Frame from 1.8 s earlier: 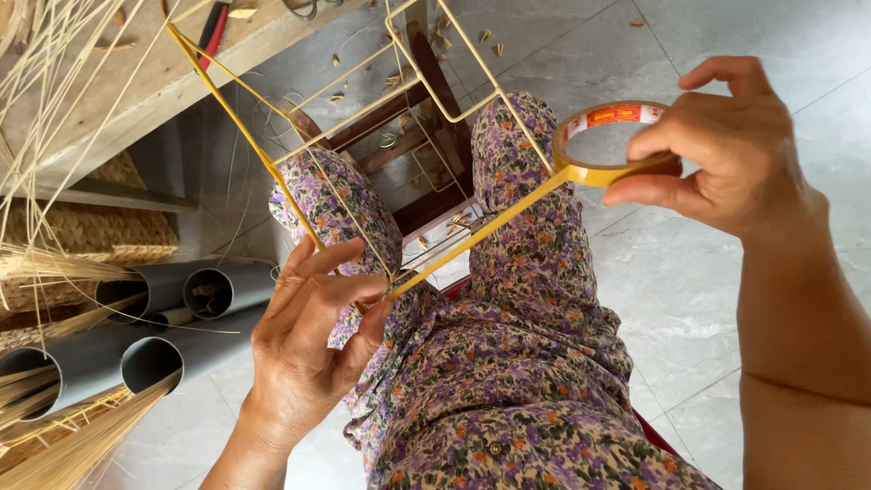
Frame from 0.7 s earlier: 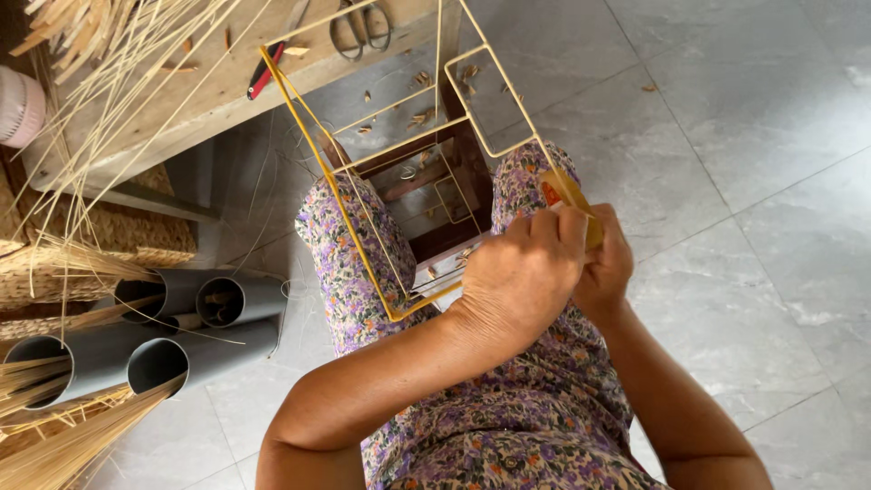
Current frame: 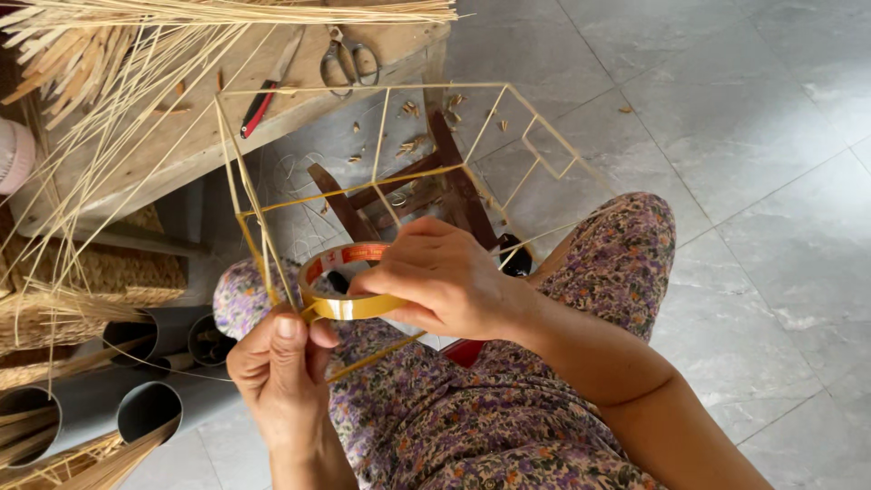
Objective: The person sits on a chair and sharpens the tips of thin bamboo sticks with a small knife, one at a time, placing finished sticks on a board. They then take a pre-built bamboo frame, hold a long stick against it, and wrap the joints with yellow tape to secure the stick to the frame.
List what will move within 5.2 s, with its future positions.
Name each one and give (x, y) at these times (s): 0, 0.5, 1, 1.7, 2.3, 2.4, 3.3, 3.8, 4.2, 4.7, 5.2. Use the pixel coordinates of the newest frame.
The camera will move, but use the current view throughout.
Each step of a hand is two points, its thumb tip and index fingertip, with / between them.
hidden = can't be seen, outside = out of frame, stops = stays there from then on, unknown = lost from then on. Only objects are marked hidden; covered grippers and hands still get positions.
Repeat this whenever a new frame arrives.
roll of yellow tape: (351, 282) (356, 293) (381, 269) (661, 156) (628, 179) (625, 179) (590, 170) (576, 188) (589, 186) (563, 192) (636, 215)
rectangular basket frame: (408, 218) (442, 218) (452, 196) (421, 241) (399, 248) (399, 247) (420, 228) (421, 213) (417, 218) (400, 226) (415, 221)
left hand: (288, 319)/(326, 334) (317, 306)/(337, 318) (334, 293)/(340, 294) (281, 361)/(278, 363) (220, 383)/(219, 381) (222, 382)/(219, 382) (344, 311)/(345, 295) (419, 283)/(415, 290) (390, 298)/(390, 301) (542, 232)/(546, 207) (607, 230)/(616, 210)
right hand: (380, 315)/(367, 286) (373, 312)/(356, 290) (398, 284)/(403, 260) (642, 172)/(663, 153) (615, 190)/(638, 180) (611, 190)/(635, 184) (478, 248)/(466, 231) (436, 288)/(436, 280) (496, 252)/(506, 248) (587, 207)/(584, 172) (620, 207)/(616, 207)

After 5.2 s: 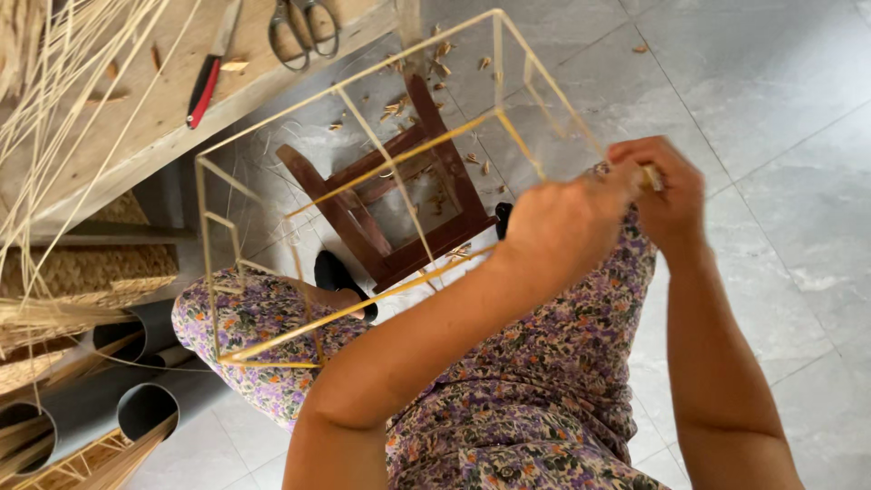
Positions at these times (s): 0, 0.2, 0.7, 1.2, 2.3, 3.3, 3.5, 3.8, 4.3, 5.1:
roll of yellow tape: (646, 177) (701, 218) (572, 335) (437, 341) (671, 210) (577, 225) (573, 227) (567, 230) (599, 201) (390, 273)
rectangular basket frame: (401, 197) (437, 208) (477, 164) (445, 209) (427, 233) (434, 216) (428, 221) (427, 219) (418, 202) (436, 252)
left hand: (612, 201)/(623, 178) (679, 302)/(662, 272) (502, 383)/(459, 366) (381, 362)/(379, 337) (337, 380)/(328, 365) (438, 324)/(436, 316) (440, 319)/(422, 323) (490, 307)/(470, 265) (556, 259)/(569, 238) (345, 331)/(332, 286)
right hand: (628, 168)/(624, 168) (679, 175)/(675, 141) (579, 308)/(596, 274) (462, 335)/(477, 321) (651, 262)/(710, 233) (479, 309)/(461, 290) (492, 317)/(476, 281) (625, 210)/(611, 173) (590, 191)/(582, 187) (430, 239)/(438, 231)

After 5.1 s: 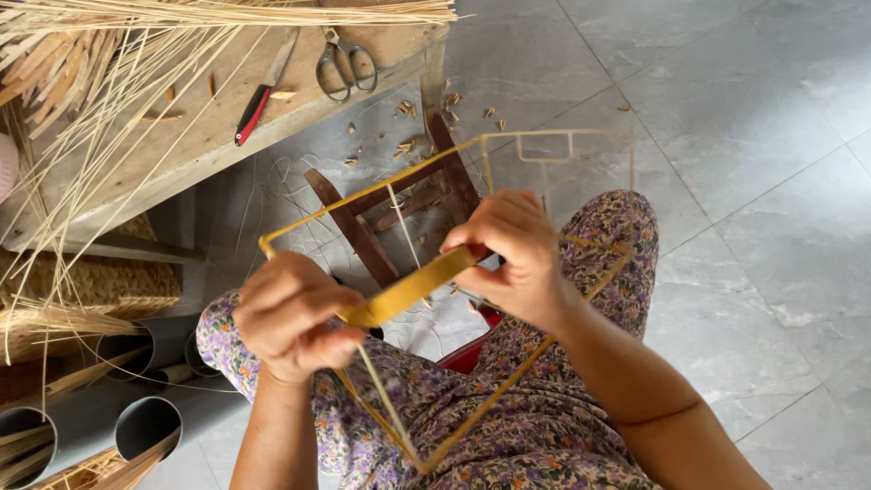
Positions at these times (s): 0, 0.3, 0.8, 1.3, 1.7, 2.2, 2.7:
roll of yellow tape: (408, 289) (360, 275) (381, 300) (738, 141) (671, 154) (667, 149) (662, 142)
rectangular basket frame: (456, 265) (473, 228) (485, 223) (458, 235) (446, 244) (459, 229) (468, 221)
left hand: (369, 337)/(355, 297) (313, 289)/(312, 267) (326, 300)/(323, 276) (304, 302)/(299, 293) (277, 303)/(279, 303) (286, 300)/(283, 292) (359, 271)/(355, 279)
right hand: (446, 258)/(456, 249) (394, 269)/(394, 255) (400, 342)/(401, 301) (735, 146)/(755, 146) (672, 162)/(689, 161) (621, 162)/(611, 160) (400, 267)/(403, 259)

